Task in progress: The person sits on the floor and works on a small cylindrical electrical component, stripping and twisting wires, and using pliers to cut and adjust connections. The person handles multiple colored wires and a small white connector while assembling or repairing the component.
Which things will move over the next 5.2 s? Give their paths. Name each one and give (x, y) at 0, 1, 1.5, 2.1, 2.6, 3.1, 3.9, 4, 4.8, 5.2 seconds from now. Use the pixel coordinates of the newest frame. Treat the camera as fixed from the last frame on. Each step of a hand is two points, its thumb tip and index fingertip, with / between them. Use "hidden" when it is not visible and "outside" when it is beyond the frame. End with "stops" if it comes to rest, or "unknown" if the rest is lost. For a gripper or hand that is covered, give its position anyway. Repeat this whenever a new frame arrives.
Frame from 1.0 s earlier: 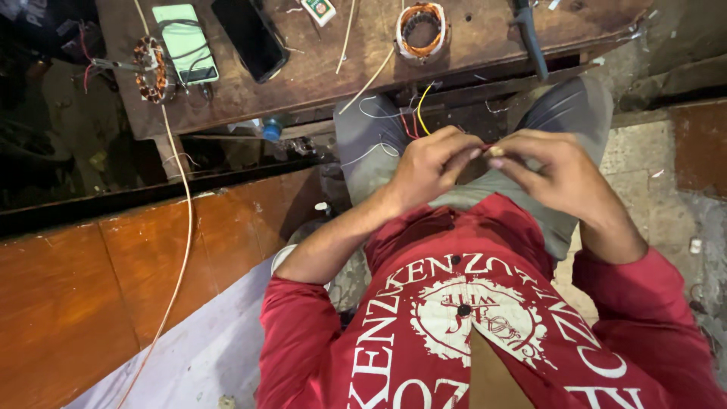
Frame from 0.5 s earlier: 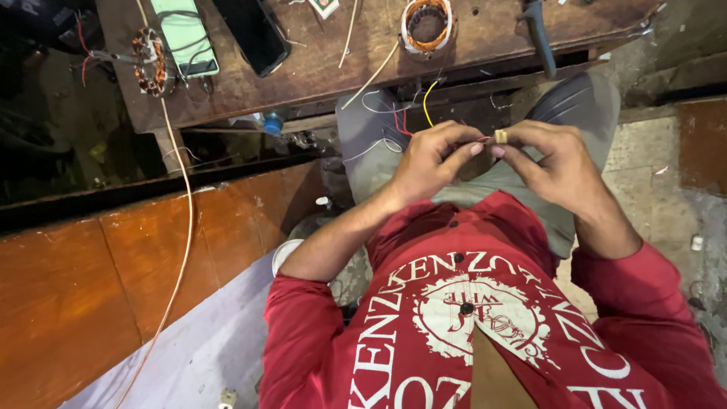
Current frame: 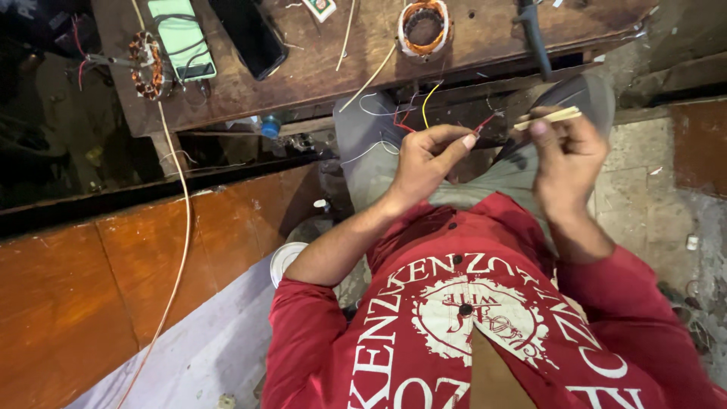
bunch of cream insulation sleeves: (550, 118) (526, 103) (533, 105) (531, 105) (530, 105) (528, 108) (508, 132) (506, 125) (508, 123) (518, 113)
right hand: (536, 119)/(536, 112) (511, 115)/(511, 116) (522, 109)/(521, 104) (518, 111)/(521, 108) (520, 108)/(519, 107) (513, 115)/(515, 114) (490, 129)/(497, 119) (491, 127)/(495, 117) (491, 128)/(495, 117) (504, 117)/(510, 108)

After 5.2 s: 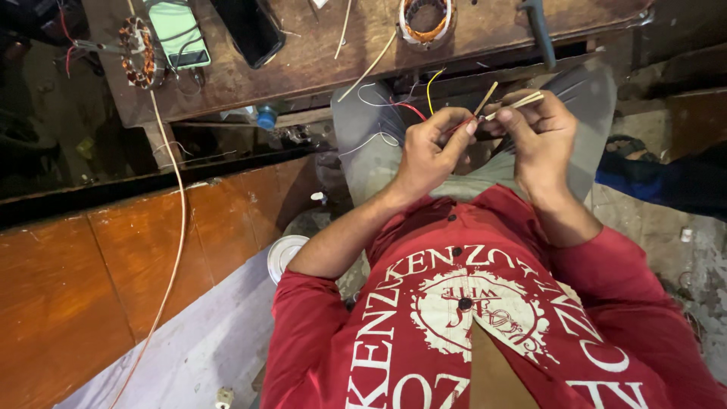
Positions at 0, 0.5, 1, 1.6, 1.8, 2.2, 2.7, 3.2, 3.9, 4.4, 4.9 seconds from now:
bundle of red, yellow and white wires: (418, 112) (419, 112) (417, 112) (414, 107) (418, 105) (417, 107) (423, 107) (416, 110) (403, 107) (413, 92) (419, 98)
bunch of cream insulation sleeves: (518, 105) (518, 104) (518, 104) (511, 101) (508, 99) (499, 113) (520, 103) (504, 107) (476, 98) (504, 86) (503, 102)
left hand: (473, 126)/(475, 121) (473, 127)/(473, 121) (470, 123)/(470, 118) (463, 125)/(463, 117) (469, 118)/(469, 110) (466, 118)/(470, 115) (476, 122)/(478, 116) (467, 125)/(471, 118) (451, 126)/(452, 118) (459, 113)/(456, 110) (472, 122)/(475, 118)
right hand: (503, 109)/(509, 100) (499, 108)/(508, 100) (499, 109)/(502, 104) (486, 113)/(493, 107) (487, 105)/(487, 102) (480, 115)/(483, 107) (498, 113)/(499, 108) (486, 115)/(486, 106) (465, 113)/(465, 112) (488, 94)/(488, 93) (491, 114)/(493, 108)

